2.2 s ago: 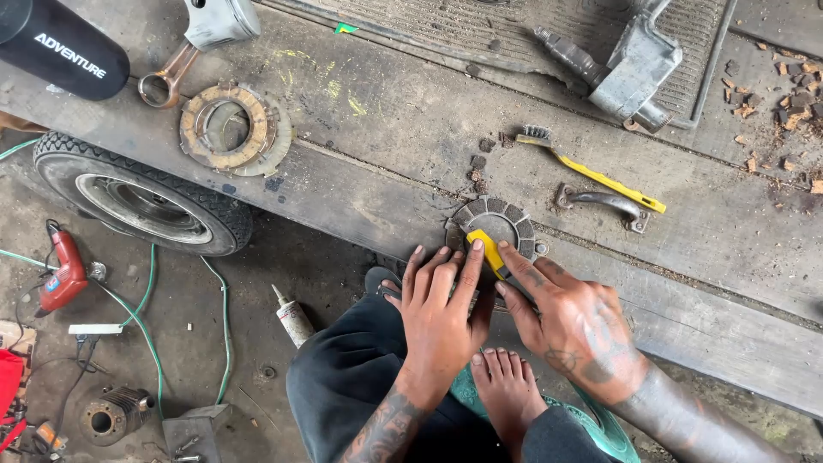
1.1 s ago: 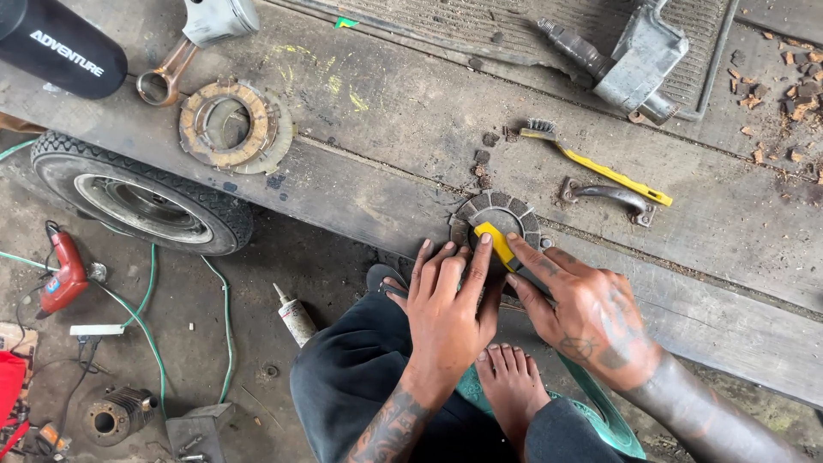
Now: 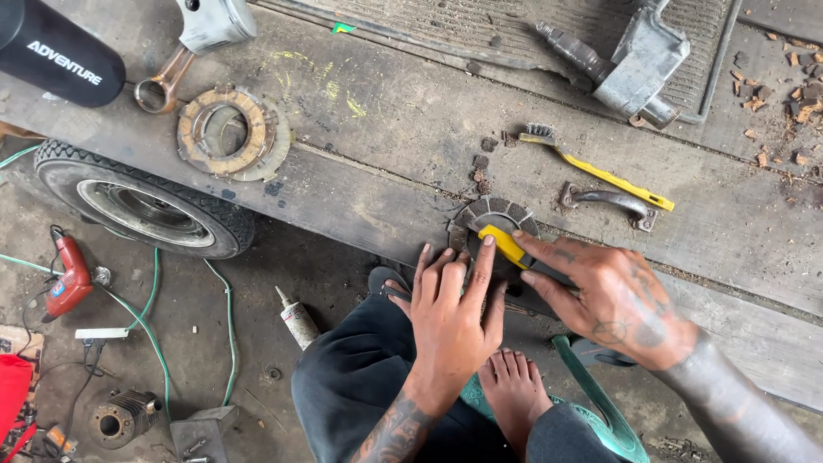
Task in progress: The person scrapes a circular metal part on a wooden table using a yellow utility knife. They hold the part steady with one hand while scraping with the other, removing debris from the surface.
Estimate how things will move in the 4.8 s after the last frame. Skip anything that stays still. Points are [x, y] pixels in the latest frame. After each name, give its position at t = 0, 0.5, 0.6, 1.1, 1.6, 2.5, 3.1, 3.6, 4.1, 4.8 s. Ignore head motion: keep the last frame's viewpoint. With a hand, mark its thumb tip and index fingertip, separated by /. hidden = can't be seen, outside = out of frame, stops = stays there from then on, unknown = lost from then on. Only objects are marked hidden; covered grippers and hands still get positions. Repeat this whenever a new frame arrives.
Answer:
right hand: [529, 280]/[516, 235] [515, 290]/[506, 237] [513, 286]/[505, 235] [514, 293]/[506, 240] [513, 292]/[506, 238] [522, 290]/[516, 237] [527, 288]/[518, 239] [522, 301]/[515, 247] [524, 291]/[519, 244] [512, 286]/[507, 234]

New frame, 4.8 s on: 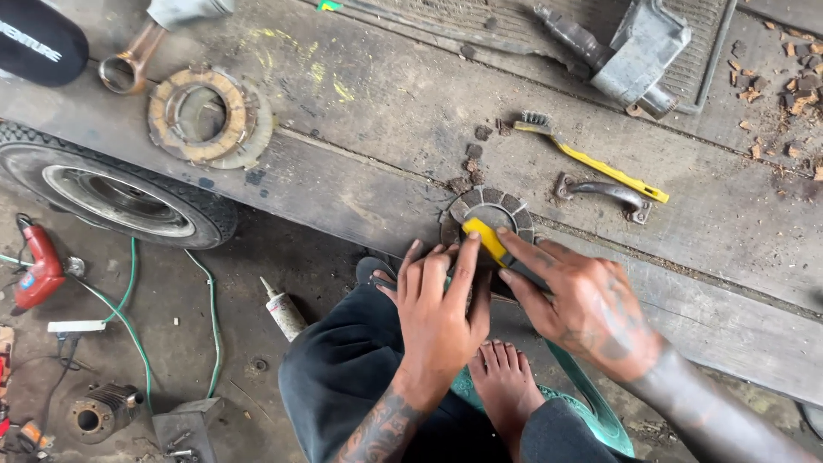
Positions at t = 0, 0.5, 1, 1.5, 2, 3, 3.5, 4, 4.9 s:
left hand: [483, 270]/[477, 236] [474, 272]/[475, 238] [479, 275]/[478, 239] [478, 273]/[474, 239] [486, 271]/[473, 232] [485, 271]/[476, 235] [487, 280]/[482, 261] stops
right hand: [505, 280]/[500, 227] [505, 292]/[496, 239] [505, 287]/[499, 231] [501, 290]/[496, 234] [500, 281]/[495, 227] [503, 284]/[504, 227] [515, 287]/[512, 232] stops

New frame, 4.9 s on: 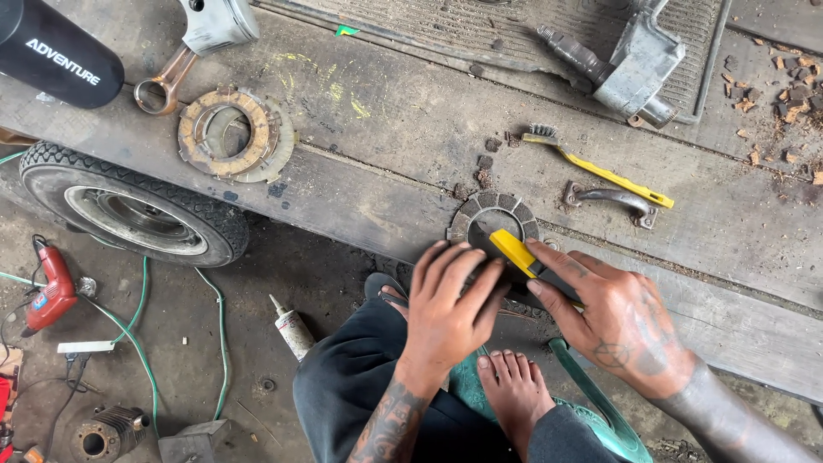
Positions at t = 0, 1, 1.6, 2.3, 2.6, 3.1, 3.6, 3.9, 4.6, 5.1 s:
yellow utility knife: [527, 261] [520, 267] [509, 271] [505, 269] [507, 266] [508, 266] [509, 260] [511, 260] [507, 255] [508, 253]
left hand: [506, 281]/[499, 264] [499, 282]/[495, 269] [492, 280]/[488, 250] [489, 279]/[490, 246] [491, 279]/[491, 245] [497, 277]/[494, 240] [495, 274]/[496, 236] [495, 273]/[499, 236] stops
right hand: [534, 290]/[530, 240] [527, 295]/[522, 242] [518, 300]/[510, 249] [514, 298]/[511, 245] [514, 294]/[509, 242] [515, 287]/[499, 245] [519, 281]/[505, 242] [524, 284]/[507, 245] [520, 280]/[506, 236] [518, 279]/[503, 235]

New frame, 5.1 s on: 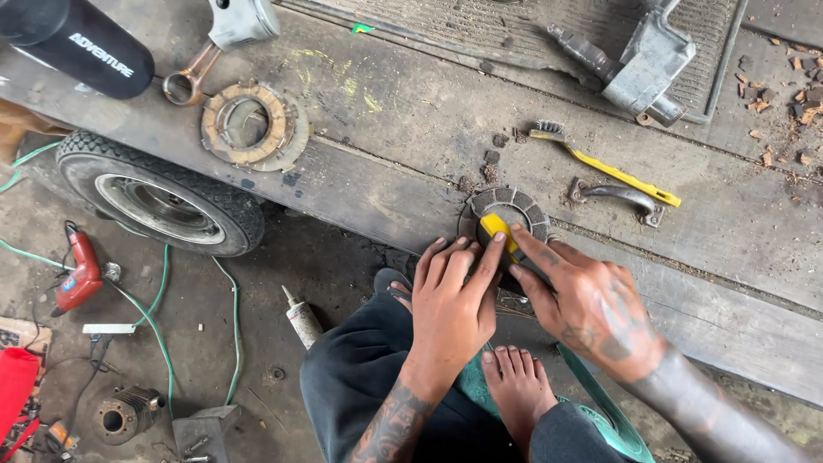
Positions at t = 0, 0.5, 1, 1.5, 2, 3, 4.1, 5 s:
yellow utility knife: [512, 247] [512, 259] [506, 260] [506, 262] [511, 254] [514, 248] [513, 258] [501, 256]
left hand: [497, 266]/[505, 233] [484, 273]/[502, 248] [491, 272]/[495, 245] [488, 276]/[498, 249] [490, 272]/[499, 243] [487, 275]/[503, 241] [485, 280]/[510, 251] [488, 276]/[500, 246]
right hand: [521, 272]/[508, 229] [522, 289]/[514, 238] [512, 291]/[507, 239] [515, 294]/[509, 239] [517, 284]/[514, 233] [521, 276]/[517, 223] [524, 291]/[516, 237] [512, 286]/[505, 235]

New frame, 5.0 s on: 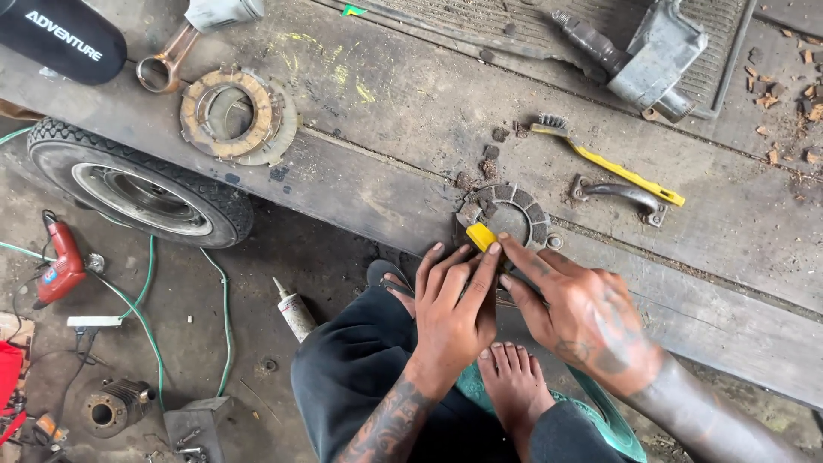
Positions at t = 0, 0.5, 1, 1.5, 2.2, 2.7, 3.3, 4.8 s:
yellow utility knife: [498, 255] [502, 256] [502, 253] [510, 250] [512, 245] [507, 236] [502, 230] [573, 208]
left hand: [484, 277]/[497, 247] [489, 276]/[500, 248] [489, 277]/[499, 245] [490, 280]/[505, 246] [492, 279]/[509, 242] [493, 281]/[503, 235] [490, 281]/[496, 234] [484, 196]/[475, 177]
right hand: [509, 286]/[503, 233] [516, 290]/[508, 234] [513, 287]/[506, 231] [515, 282]/[513, 227] [523, 277]/[513, 225] [513, 265]/[505, 211] [505, 262]/[503, 209] [585, 236]/[584, 189]

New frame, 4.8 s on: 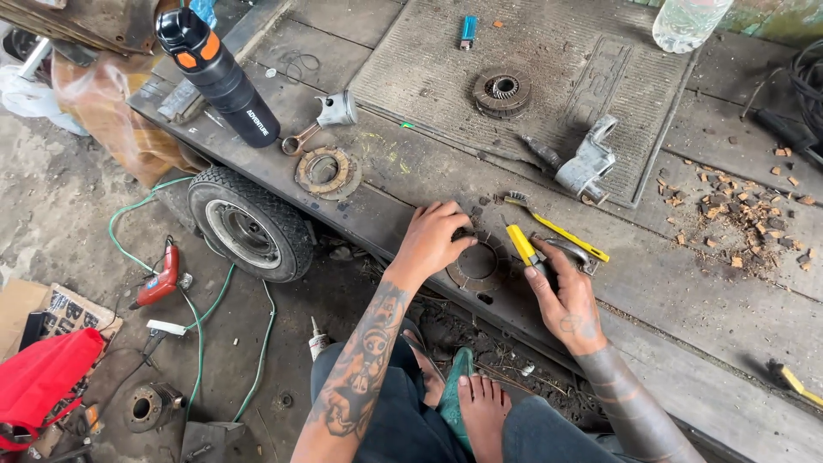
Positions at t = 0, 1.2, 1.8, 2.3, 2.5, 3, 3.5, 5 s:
yellow utility knife: [526, 252] [531, 254] [541, 250] [536, 253] [536, 256] [515, 274] [486, 291] [474, 292]
left hand: [471, 242]/[468, 230] [476, 302]/[475, 286] [465, 289]/[473, 279] [491, 292]/[489, 287] [483, 300]/[479, 291] [466, 291]/[465, 276] [450, 285]/[451, 269] [445, 291]/[461, 273]
right hand: [532, 271]/[536, 242] [535, 270]/[539, 244] [542, 265]/[550, 241] [537, 268]/[543, 242] [539, 272]/[544, 247] [521, 296]/[523, 265] [491, 313]/[486, 276] [475, 315]/[476, 275]

